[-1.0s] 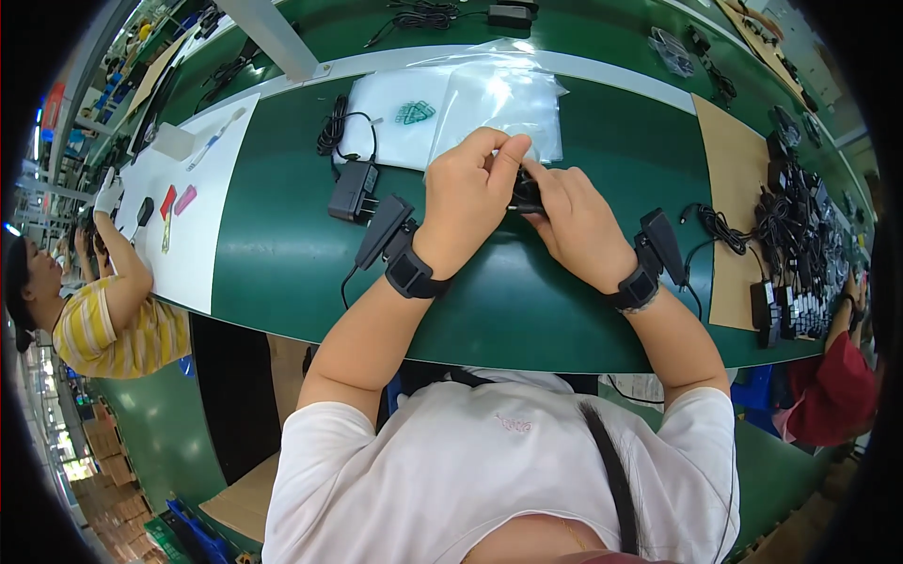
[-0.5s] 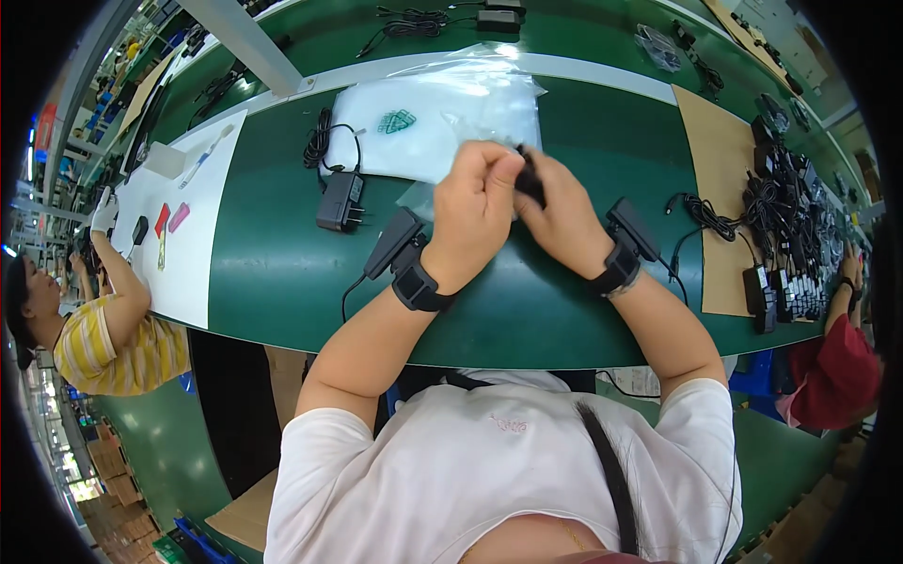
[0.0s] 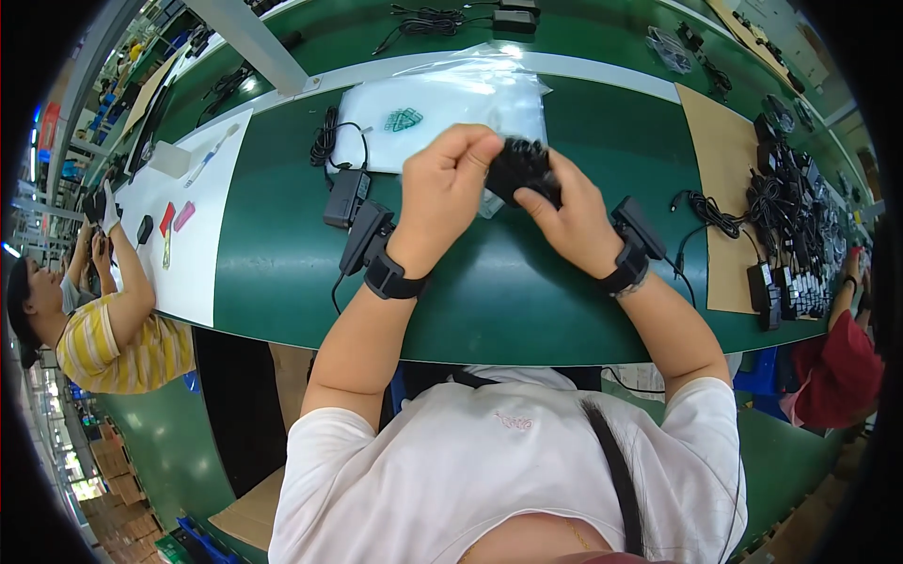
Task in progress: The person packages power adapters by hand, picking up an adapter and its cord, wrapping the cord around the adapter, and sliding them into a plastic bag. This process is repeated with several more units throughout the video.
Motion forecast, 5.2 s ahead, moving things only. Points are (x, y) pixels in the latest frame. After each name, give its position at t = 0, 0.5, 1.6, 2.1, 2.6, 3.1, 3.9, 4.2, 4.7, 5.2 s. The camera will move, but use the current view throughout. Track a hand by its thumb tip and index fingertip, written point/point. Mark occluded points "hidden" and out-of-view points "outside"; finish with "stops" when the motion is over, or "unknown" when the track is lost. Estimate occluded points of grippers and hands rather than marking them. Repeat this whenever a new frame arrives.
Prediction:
black power adapter with coiled cord: (519, 169) (517, 154) (488, 149) (483, 159) (483, 170) (470, 162) (444, 149) (475, 150) (483, 172) (489, 179)
clear plastic bag: (487, 162) (512, 143) (515, 153) (512, 171) (510, 176) (505, 172) (498, 116) (522, 115) (483, 139) (494, 164)
left hand: (498, 143)/(496, 143) (539, 184)/(533, 176) (464, 98)/(469, 93) (497, 171)/(499, 152) (509, 192)/(508, 151) (499, 187)/(495, 149) (472, 163)/(463, 123) (512, 176)/(474, 123) (462, 149)/(471, 155) (455, 139)/(447, 155)
right hand: (521, 203)/(529, 148) (531, 176)/(523, 161) (497, 161)/(492, 128) (518, 145)/(499, 152) (518, 157)/(506, 146) (514, 157)/(508, 140) (523, 138)/(487, 121) (530, 125)/(505, 130) (513, 138)/(493, 149) (522, 141)/(497, 136)

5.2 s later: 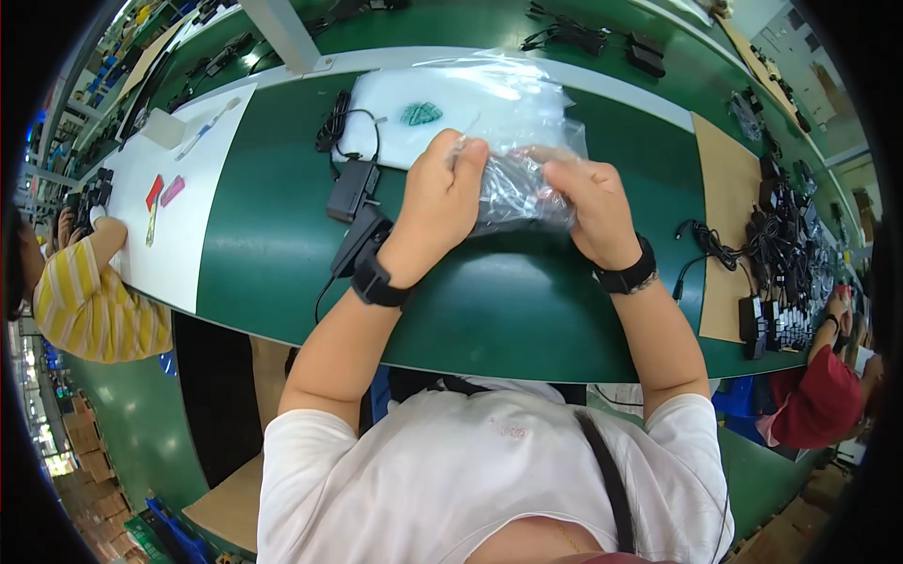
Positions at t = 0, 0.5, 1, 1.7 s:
black power adapter with coiled cord: (515, 192) (521, 18) (504, 10) (541, 24)
clear plastic bag: (522, 178) (515, 19) (502, 8) (541, 22)
black power adapter with bundled cord: (351, 189) (354, 185) (356, 181) (377, 89)
left hand: (483, 145)/(470, 160) (393, 137)/(366, 126) (377, 210)/(340, 169) (403, 108)/(370, 93)
right hand: (553, 158)/(526, 148) (527, 14)/(519, 2) (503, 28)/(500, 21) (736, 197)/(733, 181)

